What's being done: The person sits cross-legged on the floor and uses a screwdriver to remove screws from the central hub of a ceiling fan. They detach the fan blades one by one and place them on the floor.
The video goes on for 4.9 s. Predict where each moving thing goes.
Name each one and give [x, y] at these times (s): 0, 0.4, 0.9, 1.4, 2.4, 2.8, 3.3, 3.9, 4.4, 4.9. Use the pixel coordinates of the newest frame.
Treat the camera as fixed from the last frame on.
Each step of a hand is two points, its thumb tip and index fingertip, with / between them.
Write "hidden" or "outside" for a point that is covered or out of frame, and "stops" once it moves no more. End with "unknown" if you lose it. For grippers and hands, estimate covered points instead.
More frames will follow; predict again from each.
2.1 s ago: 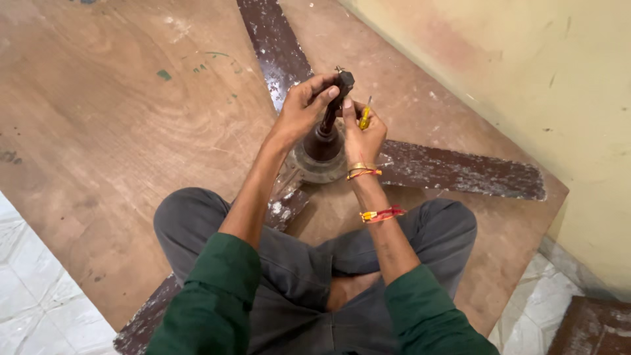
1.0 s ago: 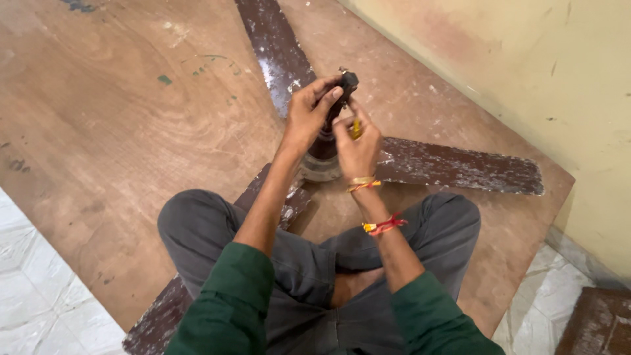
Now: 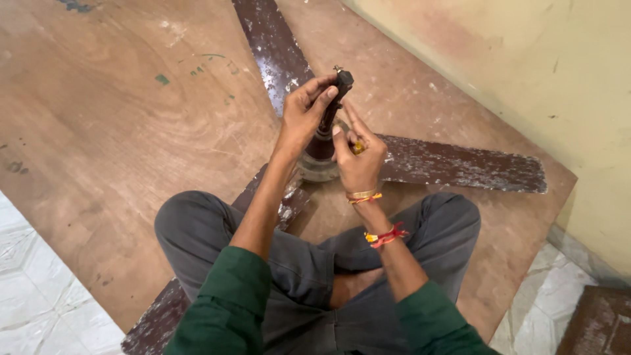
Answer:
yellow screwdriver: [358, 147] [354, 143] [364, 144] [363, 119] [368, 94] [365, 100] [356, 102] [379, 97] [394, 188] [359, 217]
black fan shackle clamp: [342, 82] [342, 82] [341, 81] [338, 83] [334, 83] [331, 88] [325, 88] [334, 81] [356, 176] [321, 208]
left hand: [335, 90]/[337, 77] [334, 91]/[336, 78] [332, 91]/[334, 79] [318, 89]/[326, 82] [320, 89]/[328, 94] [321, 87]/[324, 97] [312, 71]/[317, 87] [276, 143]/[285, 143] [296, 191]/[304, 191] [297, 194]/[299, 192]
right hand: [336, 127]/[348, 97] [330, 135]/[347, 103] [345, 126]/[347, 116] [337, 106]/[339, 107] [335, 86]/[345, 88] [333, 90]/[344, 95] [328, 90]/[346, 102] [345, 76]/[355, 83] [366, 175]/[370, 184] [333, 209]/[338, 216]

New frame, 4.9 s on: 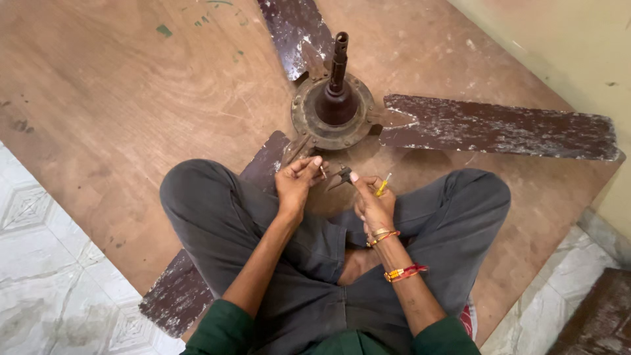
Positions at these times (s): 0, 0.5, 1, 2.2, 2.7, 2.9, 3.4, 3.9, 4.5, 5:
yellow screwdriver: [383, 186] [380, 187] [384, 184] [377, 183] [375, 182] [375, 181] [375, 185] [367, 189] [367, 184] [377, 182]
black fan shackle clamp: [341, 177] [339, 176] [343, 174] [326, 171] [331, 173] [332, 172] [330, 172] [333, 173] [338, 172] [328, 169]
small metal bolt: [322, 171] [321, 171] [330, 180] [340, 178] [341, 182] [342, 182] [344, 182] [344, 182] [342, 179] [341, 175]
left hand: [315, 161]/[318, 158] [313, 160]/[316, 157] [323, 169]/[330, 178] [335, 179]/[335, 176] [339, 182]/[336, 177] [339, 183]/[338, 177] [339, 181]/[337, 177] [339, 182]/[331, 184] [341, 181]/[332, 182] [335, 177]/[330, 175]
right hand: [354, 178]/[359, 185] [355, 177]/[358, 183] [358, 172]/[363, 181] [349, 183]/[351, 172] [348, 184]/[352, 178] [348, 185]/[351, 179] [350, 185]/[352, 178] [351, 183]/[352, 178] [351, 177]/[353, 188] [369, 173]/[360, 186]

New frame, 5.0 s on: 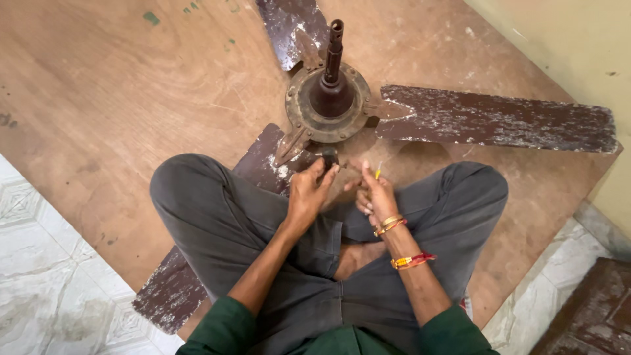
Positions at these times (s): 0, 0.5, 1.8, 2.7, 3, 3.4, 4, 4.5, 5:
yellow screwdriver: [378, 174] [381, 178] [366, 186] [396, 173] [430, 160] [425, 154] [403, 174] [373, 175] [427, 145]
black fan shackle clamp: [328, 160] [322, 156] [319, 153] [374, 160] [399, 161] [413, 163] stops
small metal bolt: [341, 167] [337, 160] [334, 157] hidden hidden hidden hidden [422, 168] hidden
left hand: [336, 168]/[330, 166] [330, 160]/[319, 171] [329, 158]/[323, 160] [344, 177]/[337, 159] [334, 176]/[329, 162] [333, 181]/[328, 168] [333, 182]/[329, 171] [337, 186]/[325, 181] [304, 187]/[307, 163]
right hand: [370, 164]/[360, 177] [370, 161]/[352, 181] [369, 158]/[346, 168] [381, 160]/[378, 173] [406, 158]/[414, 174] [414, 165]/[435, 164] [391, 174]/[396, 176] [362, 166]/[365, 179] [418, 125]/[412, 143]

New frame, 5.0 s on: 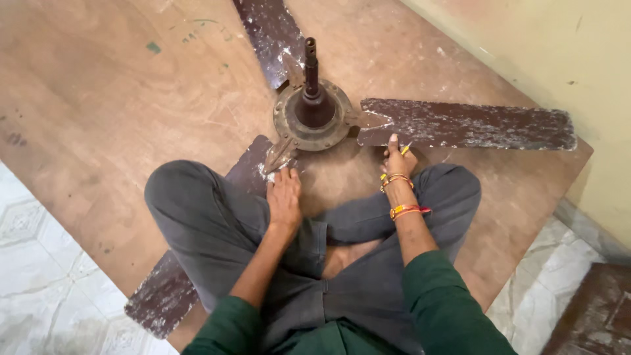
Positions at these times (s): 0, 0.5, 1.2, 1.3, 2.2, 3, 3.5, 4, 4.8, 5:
yellow screwdriver: [404, 151] [401, 153] [390, 165] [386, 163] [362, 142] [341, 120] [338, 120] [336, 124] [335, 130] [333, 129]
brown three-blade ceiling fan: [314, 112] [311, 114] [297, 125] [291, 125] [289, 124] [282, 122] [283, 120] [287, 120] [294, 123] [294, 120]
left hand: [291, 190]/[293, 167] [139, 220]/[137, 210] [150, 239]/[157, 259] [150, 241]/[155, 262] [266, 145]/[244, 114] [288, 145]/[275, 96] [288, 147]/[277, 97] [295, 127]/[284, 88] [372, 35]/[340, 62] [372, 55]/[343, 73]
right hand: [394, 133]/[390, 150] [387, 144]/[387, 152] [376, 147]/[380, 155] [373, 145]/[376, 154] [358, 146]/[363, 136] [350, 118]/[349, 99] [346, 119]/[342, 99] [329, 118]/[331, 105] [341, 119]/[339, 108] [342, 121]/[337, 108]

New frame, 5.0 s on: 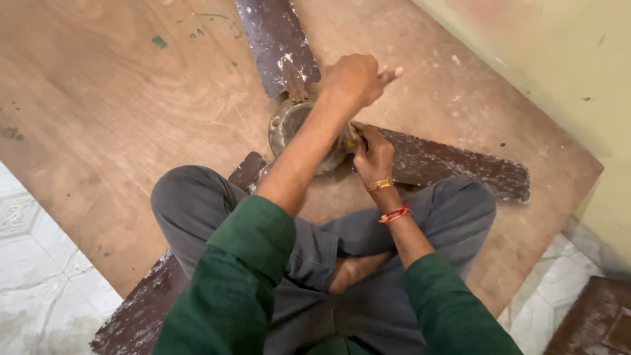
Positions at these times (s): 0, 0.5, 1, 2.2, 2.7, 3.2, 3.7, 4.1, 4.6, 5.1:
yellow screwdriver: [350, 144] [348, 143] [347, 143] [350, 133] [351, 135] [357, 138] [357, 140] [362, 130] [358, 131] [349, 136]
left hand: [398, 72]/[364, 87] [379, 77]/[361, 74] [376, 74]/[359, 56] [373, 76]/[354, 33] [374, 79]/[354, 40] [373, 80]/[355, 47] [372, 80]/[354, 51] [372, 80]/[353, 50] [373, 82]/[354, 53] [376, 81]/[358, 57]
right hand: [360, 136]/[356, 123] [350, 137]/[348, 122] [355, 136]/[352, 117] [348, 143]/[351, 126] [348, 140]/[352, 125] [353, 139]/[355, 125] [361, 138]/[366, 118] [361, 130]/[369, 114] [356, 130]/[365, 119] [357, 132]/[356, 120]

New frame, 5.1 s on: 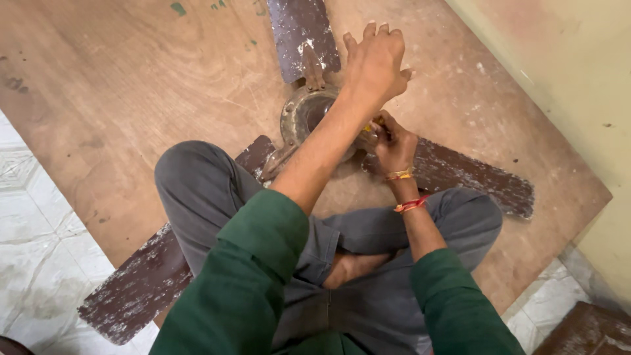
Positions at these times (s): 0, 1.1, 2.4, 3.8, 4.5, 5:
right hand: [377, 125]/[378, 113] [373, 121]/[376, 113] [375, 131]/[370, 117] [369, 122]/[371, 115] [359, 117]/[368, 119] [375, 108]/[376, 107]

